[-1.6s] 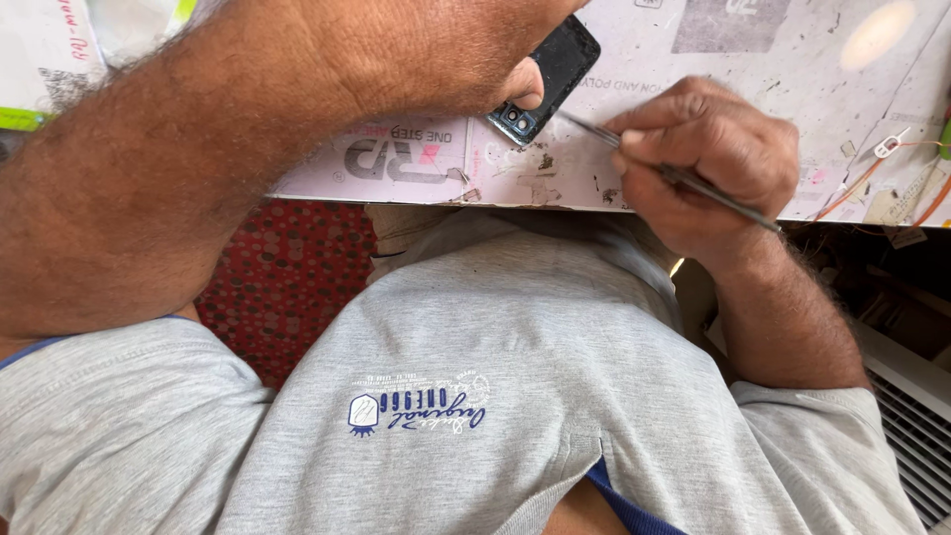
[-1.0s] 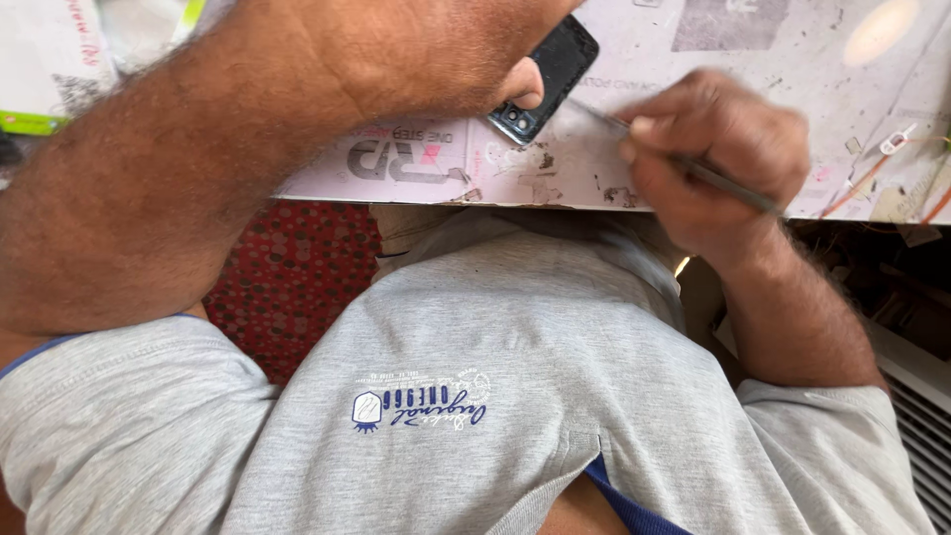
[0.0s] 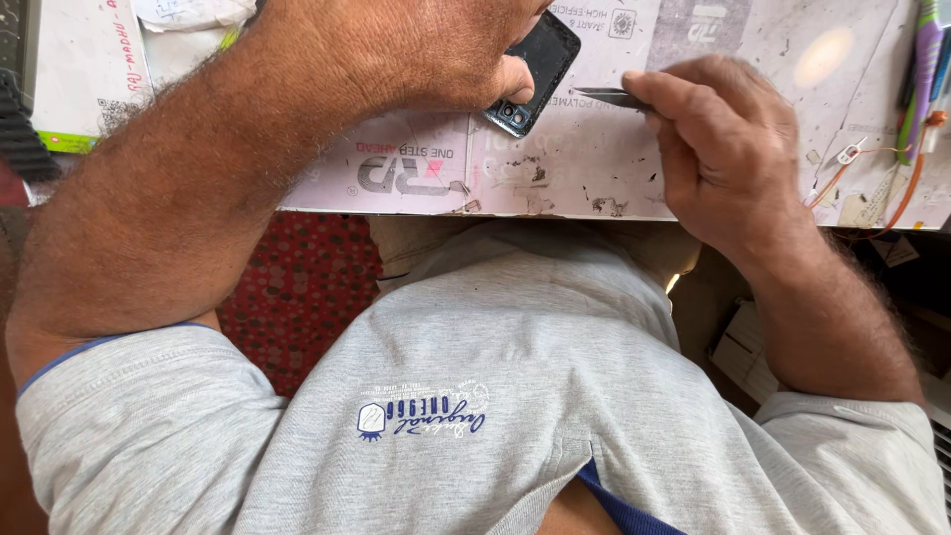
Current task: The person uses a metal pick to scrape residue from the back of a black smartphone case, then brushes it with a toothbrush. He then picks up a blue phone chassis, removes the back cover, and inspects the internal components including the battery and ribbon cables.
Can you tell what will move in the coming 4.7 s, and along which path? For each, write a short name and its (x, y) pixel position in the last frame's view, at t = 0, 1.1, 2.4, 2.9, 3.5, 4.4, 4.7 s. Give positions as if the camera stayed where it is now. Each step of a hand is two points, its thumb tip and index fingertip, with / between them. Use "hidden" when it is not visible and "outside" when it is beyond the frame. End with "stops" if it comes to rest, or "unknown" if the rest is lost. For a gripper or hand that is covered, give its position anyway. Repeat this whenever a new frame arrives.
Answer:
metal tweezers: (632, 100) (589, 90) (591, 109) (594, 91) (614, 65) (591, 99) (585, 108)
left hand: (517, 90)/(489, 27) (516, 88)/(478, 20) (529, 89)/(496, 15) (529, 99)/outside (527, 97)/outside (522, 98)/outside (528, 97)/outside
right hand: (651, 116)/(643, 82) (602, 92)/(613, 96) (616, 97)/(619, 105) (622, 76)/(640, 109) (637, 69)/(644, 92) (604, 88)/(622, 102) (611, 90)/(633, 121)

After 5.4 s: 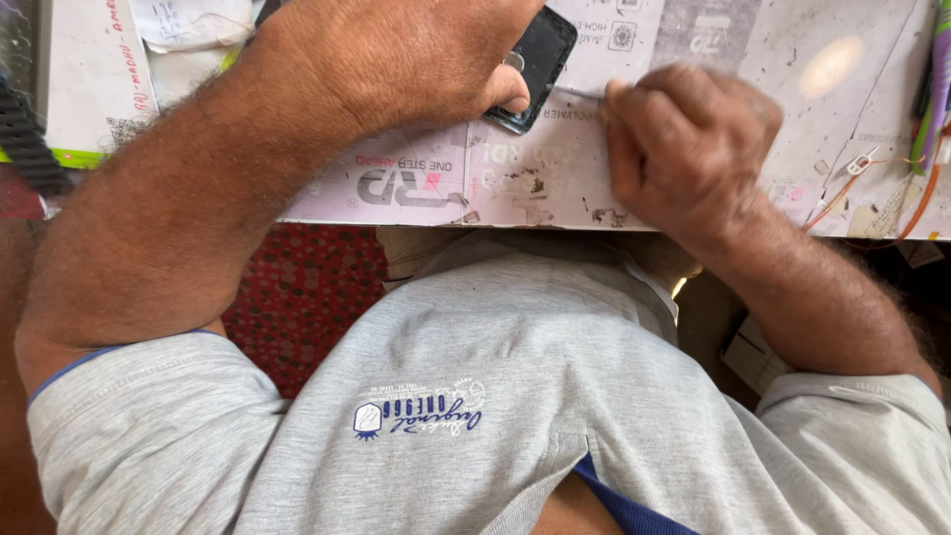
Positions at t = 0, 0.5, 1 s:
metal tweezers: (591, 95) (591, 103) (622, 101)
right hand: (614, 101)/(622, 117) (609, 110)/(626, 133) (638, 91)/(646, 98)

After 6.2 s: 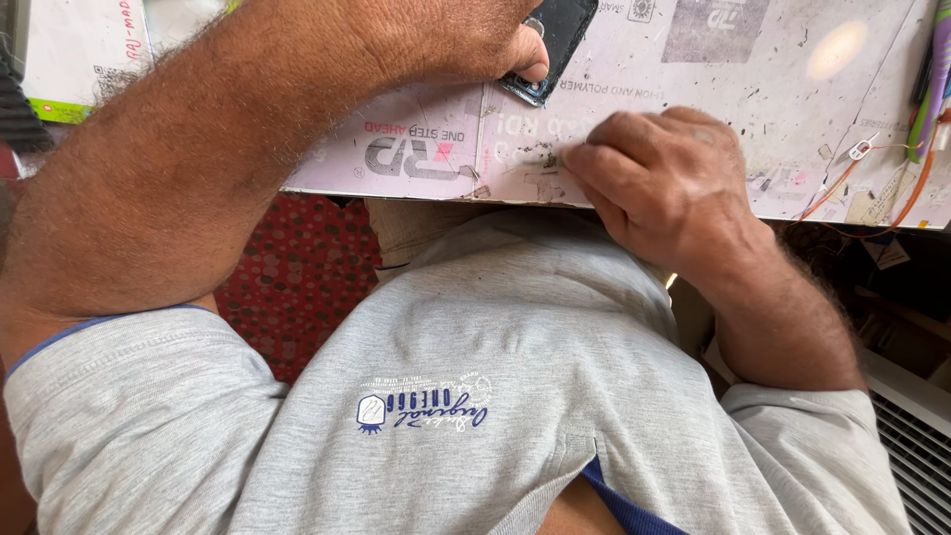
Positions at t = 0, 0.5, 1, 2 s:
metal tweezers: (556, 160) (568, 138) (543, 184) (696, 57)
right hand: (573, 139)/(584, 148) (564, 122)/(563, 104) (543, 169)/(573, 153) (689, 63)/(709, 46)

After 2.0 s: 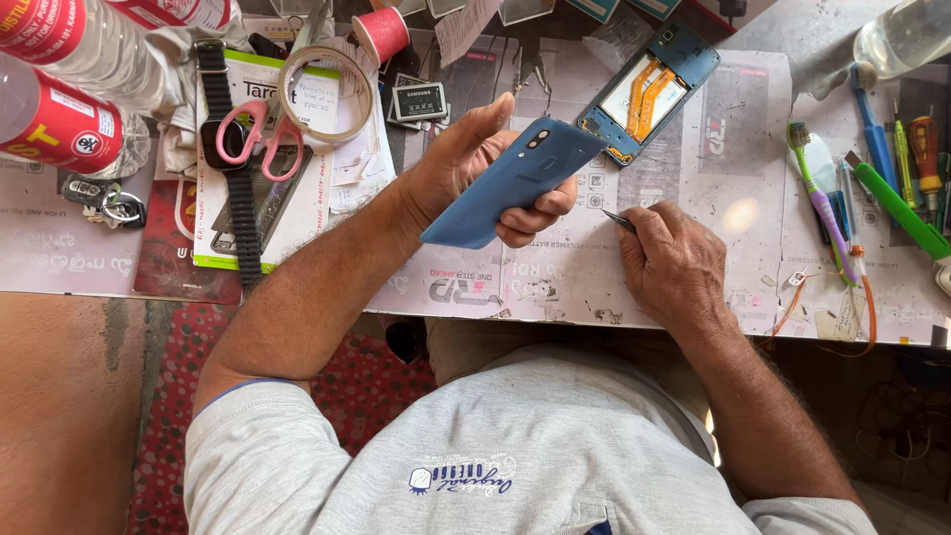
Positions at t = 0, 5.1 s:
phone back cover, blue outside and black inside: (513, 184) (538, 171)
metal tweezers: (623, 223) (646, 195)
left hand: (494, 87)/(544, 197) (539, 153)/(520, 144)
right hand: (619, 226)/(630, 216) (600, 218)/(607, 209)

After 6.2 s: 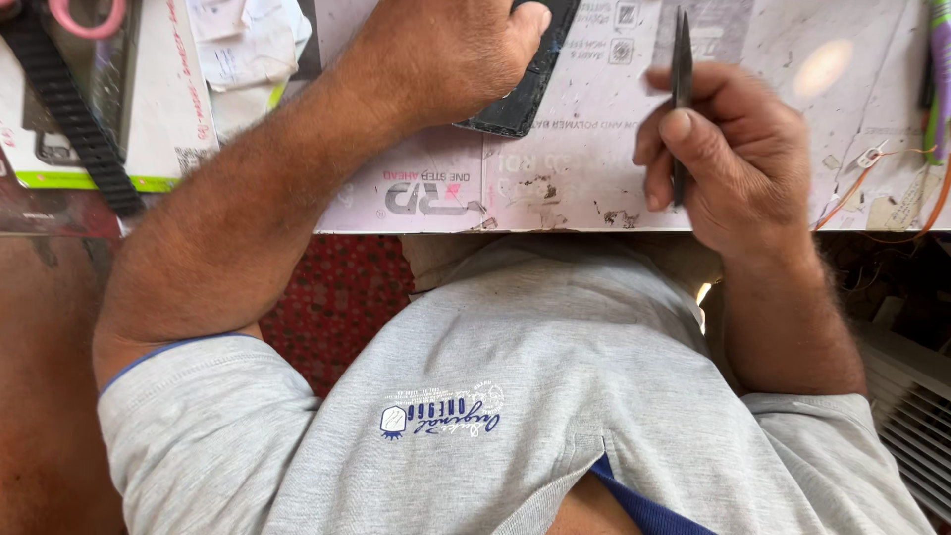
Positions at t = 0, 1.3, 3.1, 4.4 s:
phone back cover, blue outside and black inside: (529, 62) (567, 28) (531, 122) (546, 104)
metal tweezers: (681, 101) hidden (686, 175) (634, 177)
left hand: (544, 15)/(521, 17) outside (541, 98)/(536, 92) (537, 103)/(542, 97)
right hand: (681, 114)/(656, 88) (712, 84)/(698, 70) (633, 174)/(618, 153) (583, 149)/(603, 149)

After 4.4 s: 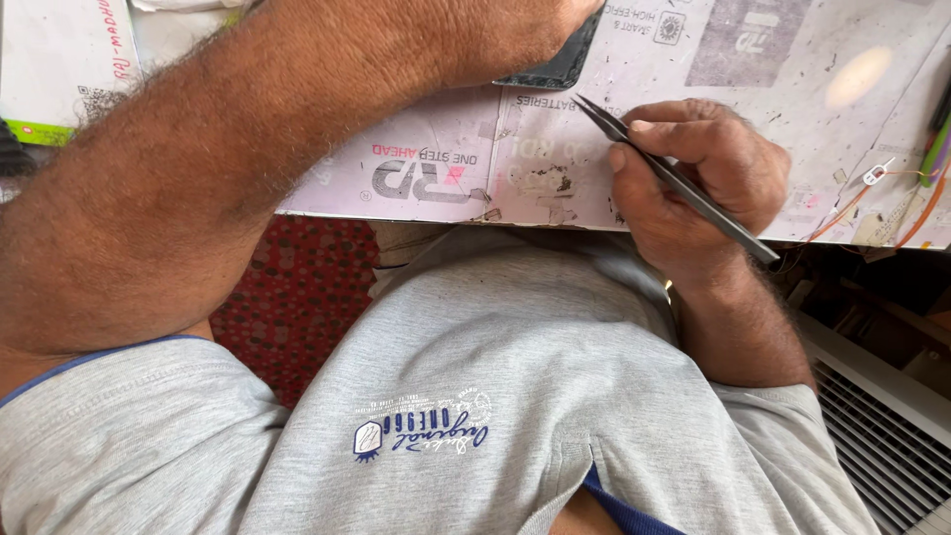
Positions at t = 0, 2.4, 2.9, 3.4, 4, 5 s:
phone back cover, blue outside and black inside: (565, 52) (569, 29) (569, 27) (569, 25) (573, 16) (574, 19)
metal tweezers: (676, 178) (686, 140) (701, 124) (682, 145) (701, 111) (707, 107)
left hand: (556, 49)/(559, 40) (560, 48)/outside unknown
right hand: (619, 131)/(647, 137) (618, 108)/(649, 110) (637, 93)/(658, 105) (632, 91)/(651, 107) (640, 77)/(671, 81) (636, 75)/(670, 78)

